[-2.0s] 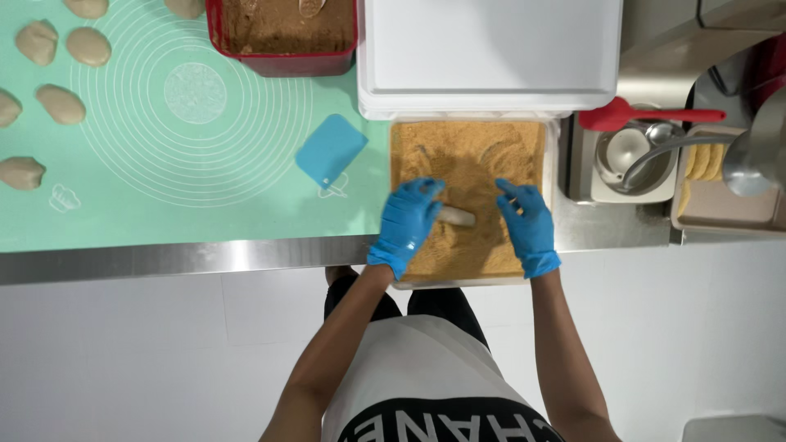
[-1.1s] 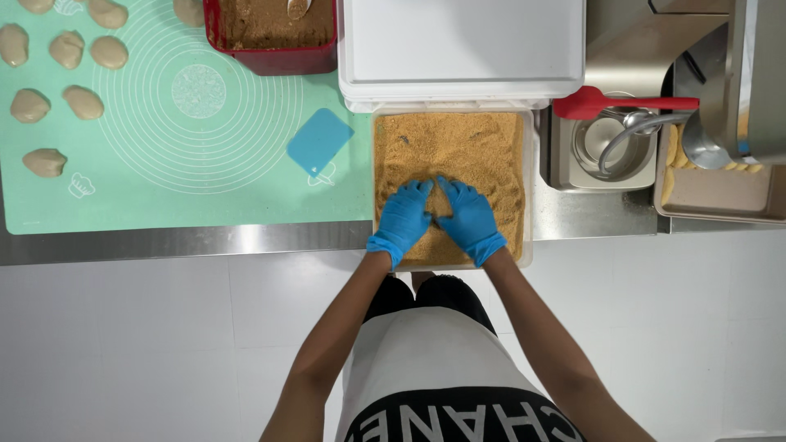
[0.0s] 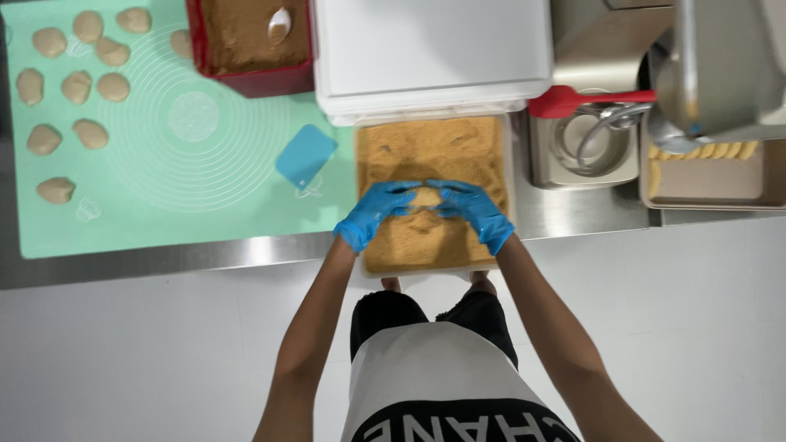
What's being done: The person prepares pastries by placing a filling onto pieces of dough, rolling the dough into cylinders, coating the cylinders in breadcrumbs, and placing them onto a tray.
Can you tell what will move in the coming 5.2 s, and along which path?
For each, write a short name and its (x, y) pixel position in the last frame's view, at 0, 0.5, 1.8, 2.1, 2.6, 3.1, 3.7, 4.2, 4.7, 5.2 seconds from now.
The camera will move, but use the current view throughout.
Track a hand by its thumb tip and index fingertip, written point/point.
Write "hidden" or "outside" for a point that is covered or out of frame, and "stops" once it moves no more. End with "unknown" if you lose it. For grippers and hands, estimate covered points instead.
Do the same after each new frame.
dough cylinder: (425, 198) (671, 195) (655, 190) hidden hidden hidden hidden hidden (568, 154) (568, 154)
pale dough piece: (55, 190) (55, 190) (55, 190) (55, 190) (24, 191) (88, 157) (102, 154) (59, 153) (76, 134) (68, 95)
small white scoop: (279, 25) (279, 25) (279, 25) (279, 25) (279, 25) (279, 25) (279, 25) (279, 25) (241, 41) (217, 61)
left hand: (410, 192)/(418, 186) (612, 195)/(613, 192) (604, 207)/(603, 189) (446, 202)/(438, 174) (106, 190)/(94, 189) (197, 171)/(195, 178) (174, 194)/(181, 188) (200, 166)/(209, 148) (205, 169)/(218, 154) (211, 142)/(232, 129)
right hand: (440, 191)/(430, 184) (625, 209)/(618, 201) (620, 202)/(622, 192) (489, 225)/(486, 179) (289, 231)/(273, 201) (180, 127)/(181, 97) (224, 152)/(215, 135) (212, 84)/(204, 74) (255, 40)/(248, 31) (224, 60)/(230, 60)

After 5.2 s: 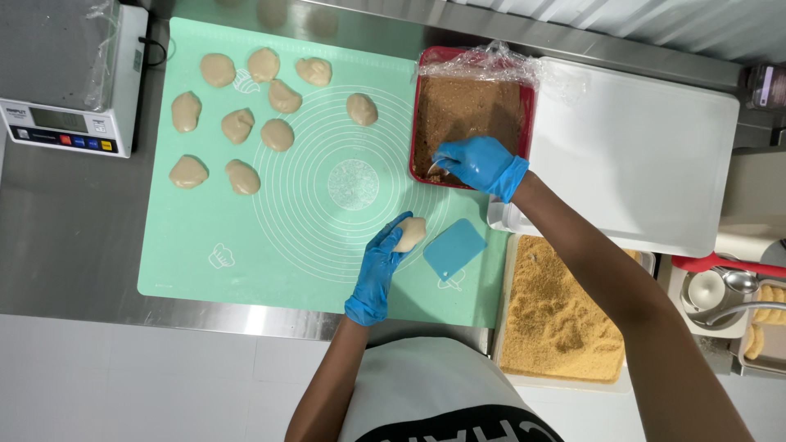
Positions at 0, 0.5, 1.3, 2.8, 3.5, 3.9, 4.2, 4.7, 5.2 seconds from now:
pale dough piece: (409, 233) (421, 232) (428, 215) (428, 230) (441, 255) (438, 262) (457, 261) (413, 266) (400, 251)
small white scoop: (438, 166) (441, 170) (457, 165) (492, 138) stops
left hand: (398, 232)/(409, 217) (394, 228)/(403, 214) (397, 208)/(412, 192) (421, 219)/(429, 205) (416, 229)/(429, 218) (413, 228)/(428, 215) (424, 245)/(433, 233) (388, 264)/(390, 250) (383, 250)/(375, 237)
right hand: (442, 165)/(440, 161) (447, 158)/(445, 163) (465, 154)/(451, 154) (459, 204)/(447, 200) (450, 251)/(447, 232) (442, 263)/(436, 251) (441, 250)/(448, 226) (406, 266)/(394, 253) (408, 252)/(410, 242)

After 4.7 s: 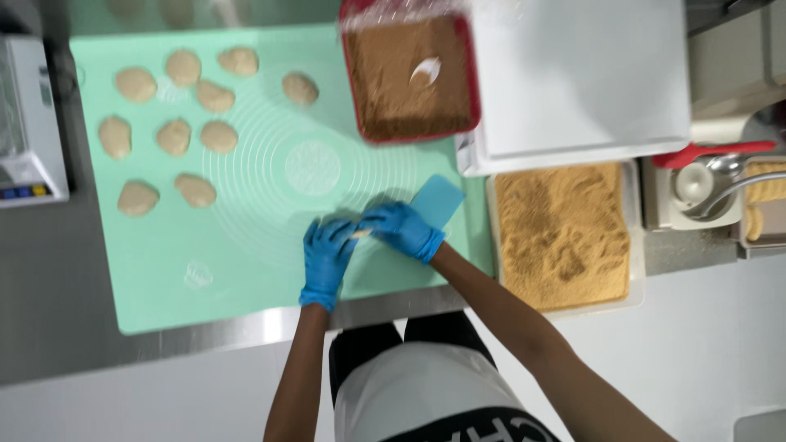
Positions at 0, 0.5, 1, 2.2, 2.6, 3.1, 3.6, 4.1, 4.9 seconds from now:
pale dough piece: (360, 231) (360, 222) (366, 223) (363, 209) (371, 193) (370, 183) (379, 211) (389, 224) (388, 231)
left hand: (356, 239)/(353, 224) (348, 225)/(337, 215) (355, 235)/(361, 213) (353, 217)/(354, 195) (350, 204)/(366, 184) (367, 190)/(367, 170) (373, 215)/(372, 201) (386, 230)/(381, 210) (383, 223)/(385, 207)
right hand: (374, 236)/(359, 226) (374, 221)/(374, 211) (381, 234)/(363, 210) (377, 216)/(368, 195) (386, 204)/(382, 176) (386, 183)/(381, 170) (395, 195)/(391, 193) (394, 211)/(388, 204) (390, 211)/(379, 197)

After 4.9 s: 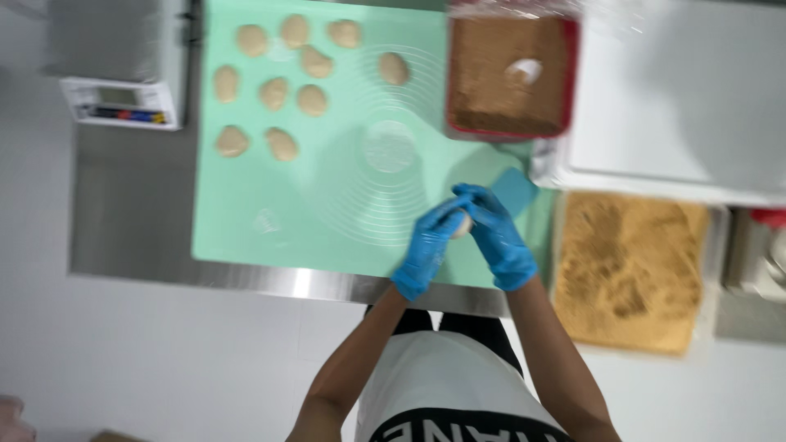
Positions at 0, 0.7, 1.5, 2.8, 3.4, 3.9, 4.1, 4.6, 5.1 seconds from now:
pale dough piece: (461, 225) (438, 174) (449, 186) hidden (406, 200) (447, 217) (545, 270) (593, 291) (593, 291)
left hand: (458, 216)/(463, 201) (429, 168)/(439, 158) (433, 189)/(445, 176) (418, 219)/(437, 197) (391, 233)/(391, 202) (433, 223)/(431, 205) (532, 269)/(532, 253) (577, 252)/(575, 235) (558, 295)/(551, 263)
right hand: (470, 205)/(461, 189) (449, 190)/(450, 176) (468, 175)/(460, 166) (489, 218)/(480, 211) (446, 220)/(434, 200) (467, 214)/(456, 204) (563, 277)/(555, 260) (623, 253)/(612, 234) (610, 304)/(619, 276)

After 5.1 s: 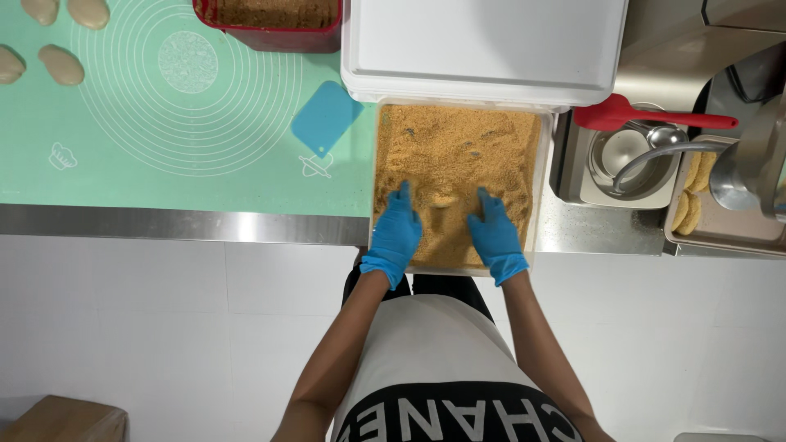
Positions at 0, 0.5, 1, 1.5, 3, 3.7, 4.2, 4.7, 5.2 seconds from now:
pale dough piece: (443, 200) (436, 188) (430, 177) (439, 188) (659, 219) (685, 212) hidden hidden hidden
pale dough piece: (61, 65) (61, 65) (61, 65) (61, 65) (61, 65) (61, 65) (61, 65) (129, 73) hidden
left hand: (417, 211)/(409, 179) (433, 229)/(404, 178) (419, 188)/(419, 159) (428, 204)/(423, 175) (650, 198)/(645, 196) (641, 222)/(635, 210) (149, 134)/(139, 133) (163, 65)/(158, 65) (114, 138)/(110, 127)
right hand: (471, 215)/(481, 187) (458, 224)/(488, 178) (435, 191)/(435, 156) (449, 201)/(449, 173) (678, 215)/(676, 204) (650, 229)/(633, 241) (425, 197)/(421, 153) (225, 149)/(218, 113) (145, 107)/(119, 56)

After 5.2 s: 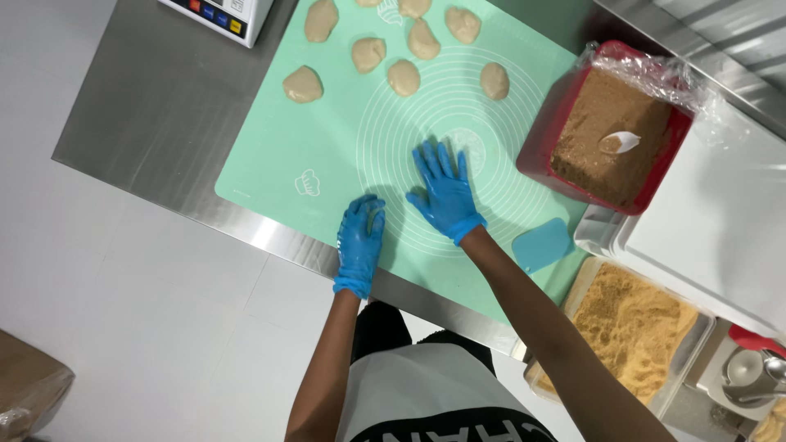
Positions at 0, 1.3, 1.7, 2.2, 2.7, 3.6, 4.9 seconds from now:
pale dough piece: hidden (460, 217) (490, 215) (510, 200) (567, 228) (551, 237) (547, 253)
small white scoop: (619, 142) (592, 141) (579, 154) (561, 171) (581, 220) (629, 158) (629, 158)
left hand: (381, 214)/(382, 203) (440, 207)/(452, 199) (462, 208)/(478, 201) (483, 195)/(499, 182) (536, 198)/(563, 209) (541, 240)/(550, 209) (529, 231)/(534, 222)
right hand: (407, 192)/(415, 147) (607, 143)/(605, 136) (574, 141)/(573, 134) (571, 158)/(562, 160) (595, 226)/(611, 204) (557, 231)/(546, 221) (539, 254)/(544, 237)

